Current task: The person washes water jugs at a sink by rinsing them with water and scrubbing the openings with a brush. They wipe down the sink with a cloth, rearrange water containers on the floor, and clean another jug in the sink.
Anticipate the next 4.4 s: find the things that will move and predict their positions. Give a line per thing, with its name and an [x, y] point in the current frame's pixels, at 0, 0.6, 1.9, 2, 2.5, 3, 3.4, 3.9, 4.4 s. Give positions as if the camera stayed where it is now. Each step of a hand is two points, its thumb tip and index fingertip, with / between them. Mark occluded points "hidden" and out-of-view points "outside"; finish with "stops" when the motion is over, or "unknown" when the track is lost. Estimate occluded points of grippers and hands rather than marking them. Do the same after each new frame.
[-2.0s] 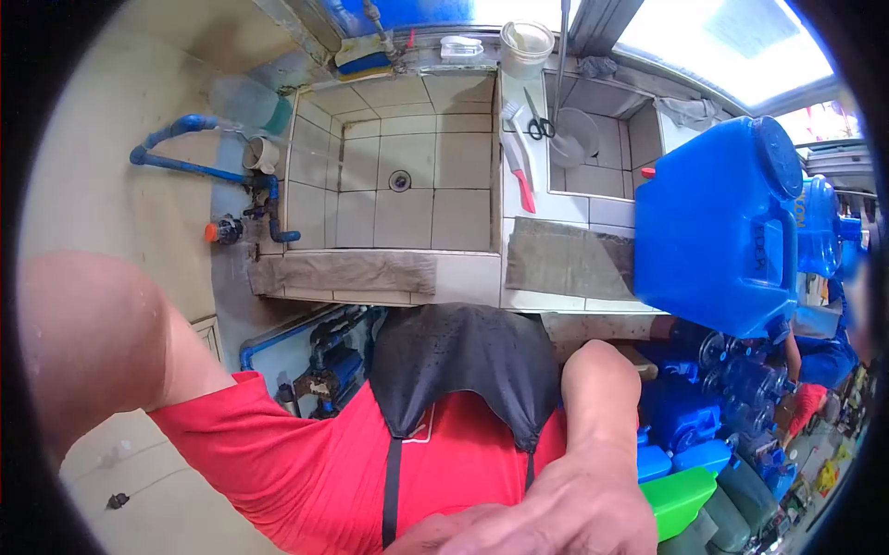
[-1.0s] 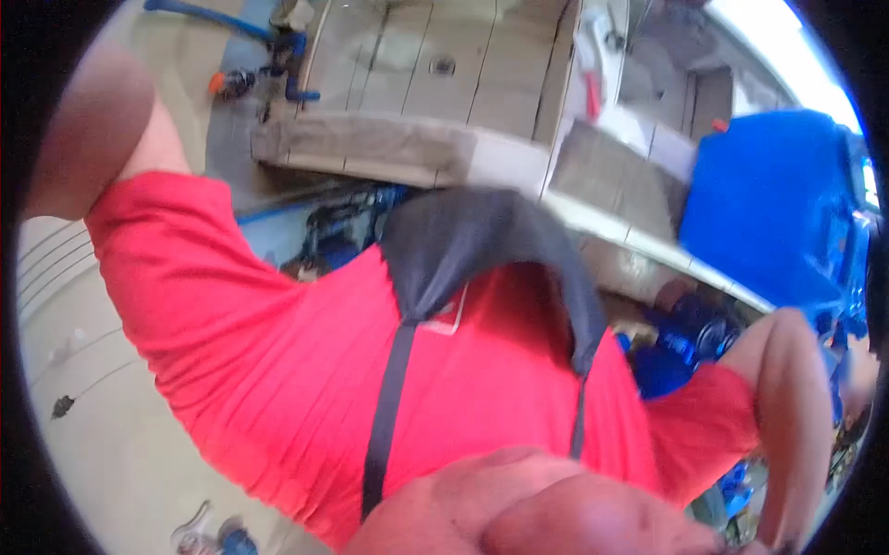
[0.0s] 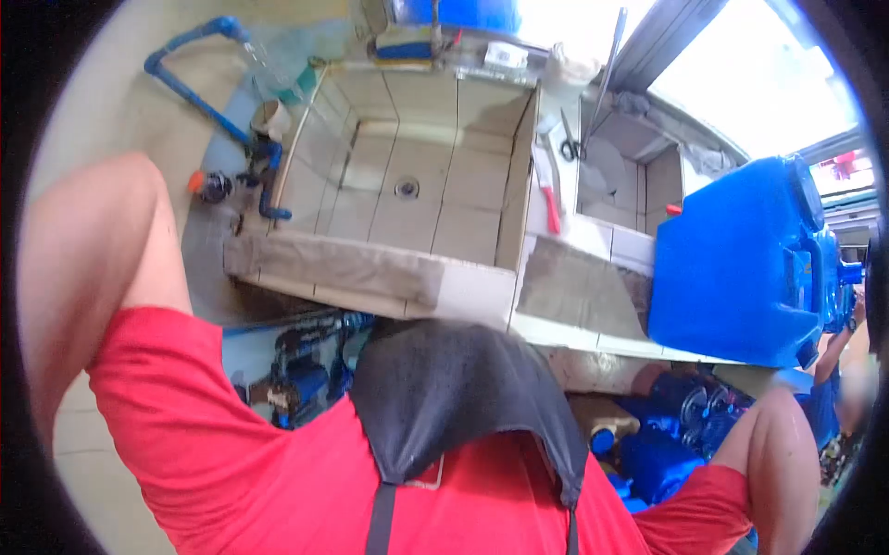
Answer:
grey wiping cloth: [333, 266] [333, 266] [333, 266] [338, 266] [341, 252] [447, 171] [461, 168] [414, 204] [445, 236]

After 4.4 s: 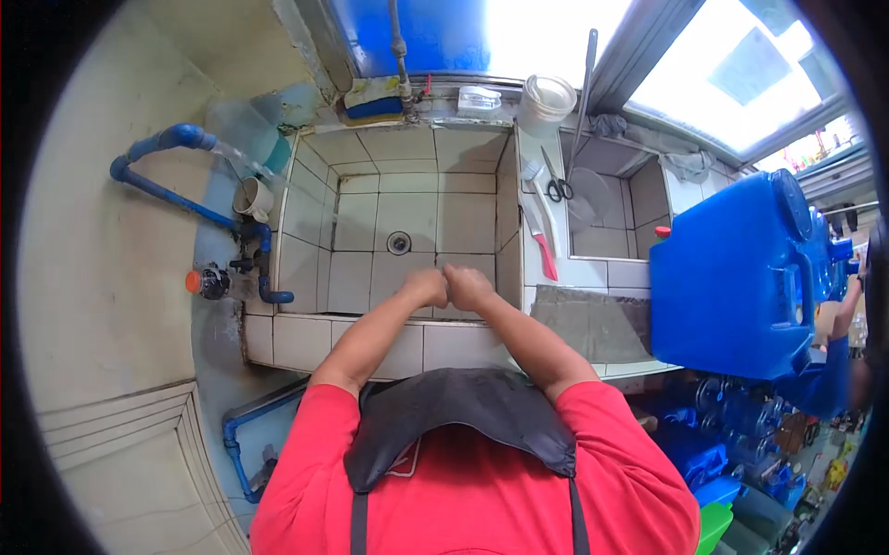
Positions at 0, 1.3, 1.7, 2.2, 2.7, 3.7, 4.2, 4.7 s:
grey wiping cloth: [446, 291] [427, 296] [417, 299] [419, 334] [390, 337] [459, 332] [459, 332] hidden
left hand: [437, 303]/[434, 294] [406, 309]/[406, 286] [406, 334]/[403, 303] [356, 343]/[346, 326] [299, 343]/[267, 316] [468, 316]/[472, 275] [530, 333]/[553, 308] [591, 392]/[611, 387]
right hand: [452, 290]/[447, 272] [450, 321]/[443, 266] [440, 309]/[436, 290] [463, 358]/[453, 335] [453, 372]/[438, 334] [592, 420]/[598, 413] [493, 484]/[488, 490] [530, 467]/[527, 470]

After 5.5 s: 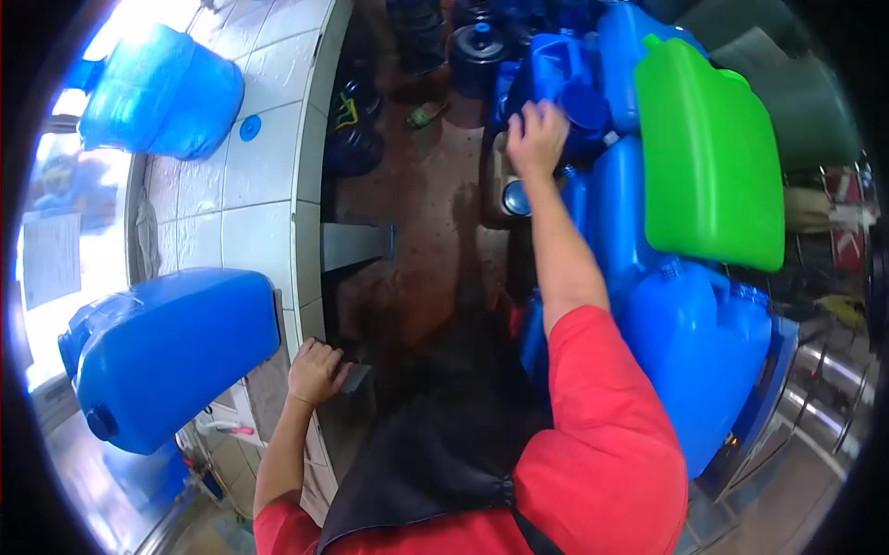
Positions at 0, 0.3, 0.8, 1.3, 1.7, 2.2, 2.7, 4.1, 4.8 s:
small dark blue jug: [560, 86] [543, 102] [487, 135] [434, 274] [391, 312] [370, 308] stops
small cream jug with blue cap: [506, 183] [506, 183] [506, 183] [506, 183] [506, 183] [506, 183] [509, 174] [445, 232] [414, 305]
left hand: [346, 365]/[340, 354] [348, 366]/[337, 354] [349, 366]/[339, 353] [349, 368]/[341, 356] [349, 367]/[343, 355] [349, 371]/[342, 356] [356, 378]/[344, 358] [359, 380]/[344, 358] [355, 373]/[345, 352]
right hand: [517, 118]/[531, 107] [546, 62]/[584, 56] [485, 126]/[504, 114] [419, 278]/[435, 274] [374, 314]/[389, 310] [367, 311]/[379, 297] [502, 208]/[526, 177] [426, 284]/[438, 251] [406, 346]/[412, 324]

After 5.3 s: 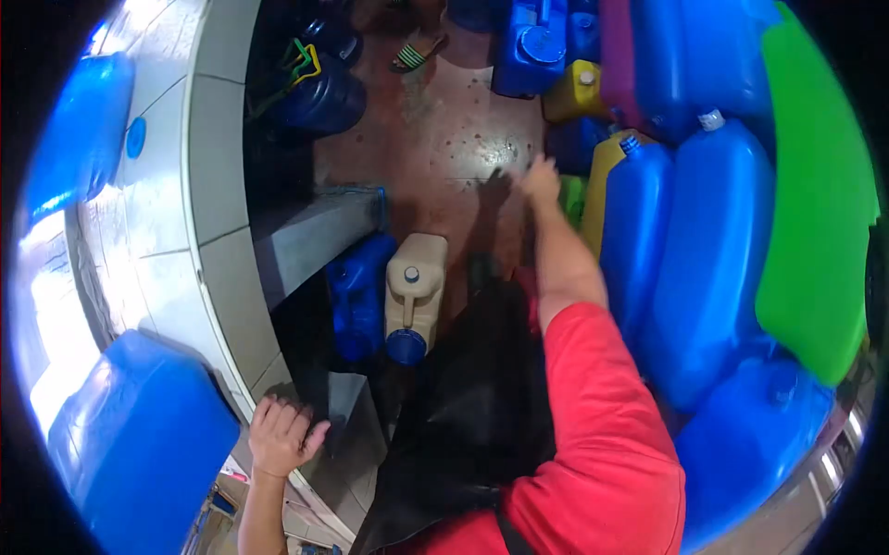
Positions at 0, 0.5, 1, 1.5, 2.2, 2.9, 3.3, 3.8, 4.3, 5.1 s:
small blue jug with blue cap: [531, 50] [531, 50] [529, 58] [534, 64] [410, 219] [408, 222] [408, 229] stops
large blue jug: [750, 444] [750, 444] [750, 444] [750, 444] [750, 444] [750, 444] [750, 444] [750, 444] [750, 444] [715, 415]
left hand: [322, 424]/[308, 412] [327, 432]/[306, 416] [330, 437]/[305, 416] [331, 441]/[306, 418] [331, 437]/[305, 418] [327, 433]/[301, 424] [328, 436]/[303, 421] [331, 419]/[302, 399] [321, 415]/[301, 406] [324, 414]/[298, 402]
right hand: [507, 170]/[538, 153] [506, 76]/[542, 51] [516, 53]/[549, 33] [516, 99]/[547, 77] [455, 246]/[425, 217] [433, 265]/[412, 237] [455, 369]/[462, 337] [466, 495]/[481, 474] outside [787, 367]/[799, 336]

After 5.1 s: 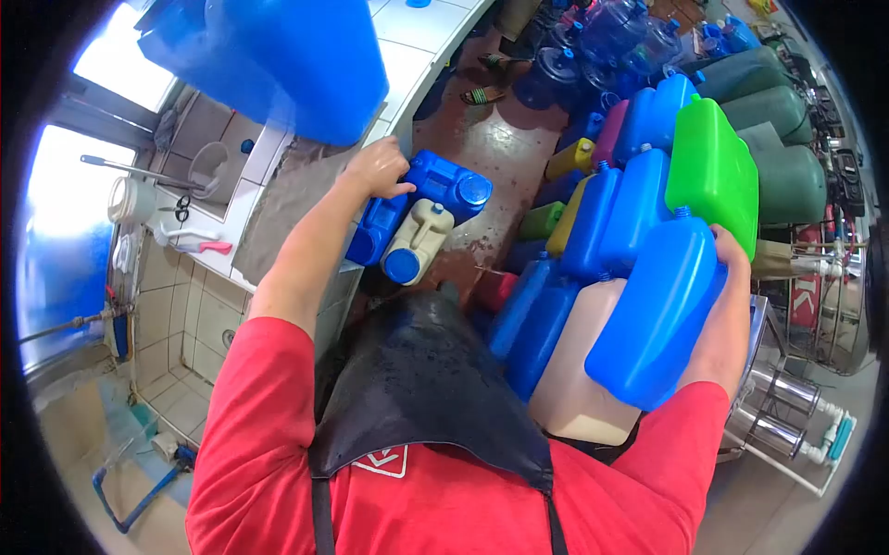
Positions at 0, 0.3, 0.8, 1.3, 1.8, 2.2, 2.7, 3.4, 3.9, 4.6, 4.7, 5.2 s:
large blue jug: [660, 308] [645, 345] [553, 223] [446, 240] [408, 230] [415, 224] stops
large bright green jug: [714, 169] [714, 169] [714, 169] [714, 169] [714, 169] [714, 169] [716, 174] [702, 186] [696, 155] [504, 247] [491, 252] [442, 228]
left hand: [410, 189]/[390, 176] [411, 189]/[391, 176] [415, 175]/[403, 169] [415, 176]/[411, 163] [414, 182]/[412, 164] [412, 183]/[409, 166] [413, 185]/[403, 171] [411, 187]/[398, 175] [419, 185]/[404, 168] [421, 230]/[408, 218] [413, 236]/[393, 216] [365, 217]/[334, 172]
right hand: [696, 239]/[699, 231] [687, 253]/[696, 249] [668, 252]/[665, 248] [505, 261]/[503, 264] [453, 240]/[451, 243] [466, 233]/[472, 232] [700, 99]/[725, 101] [674, 119]/[694, 118] [722, 145]/[756, 122] [588, 303]/[588, 297] [562, 312]/[567, 305] [495, 279]/[497, 256]

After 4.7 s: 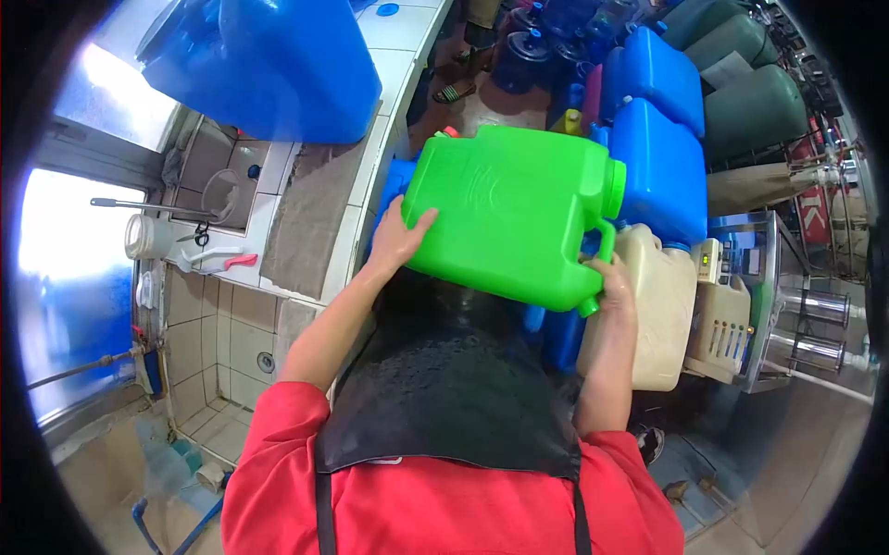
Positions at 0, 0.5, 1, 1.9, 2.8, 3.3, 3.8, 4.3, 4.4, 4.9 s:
large bright green jug: [507, 215] [456, 211] [422, 211] [431, 217] stops
large beige jug with blue cap: [646, 308] [646, 308] [646, 308] [646, 308] [639, 314] [638, 305] [389, 222] [175, 369] [179, 409] [217, 413]
left hand: [431, 214]/[408, 201] [382, 205]/[346, 168] [378, 202]/[346, 167] [376, 203]/[346, 167] [370, 200]/[345, 166] [377, 198]/[345, 166] [216, 304]/[287, 258] [185, 407]/[187, 391] [179, 432]/[180, 426] [195, 431]/[178, 436]
right hand: [586, 258]/[588, 252] [515, 248]/[513, 227] [455, 243]/[455, 232] [587, 265]/[610, 260] [618, 254]/[653, 243] [694, 309]/[749, 264] [705, 534]/[783, 281] [159, 366]/[145, 340] [176, 374]/[162, 355] [187, 402]/[177, 402]

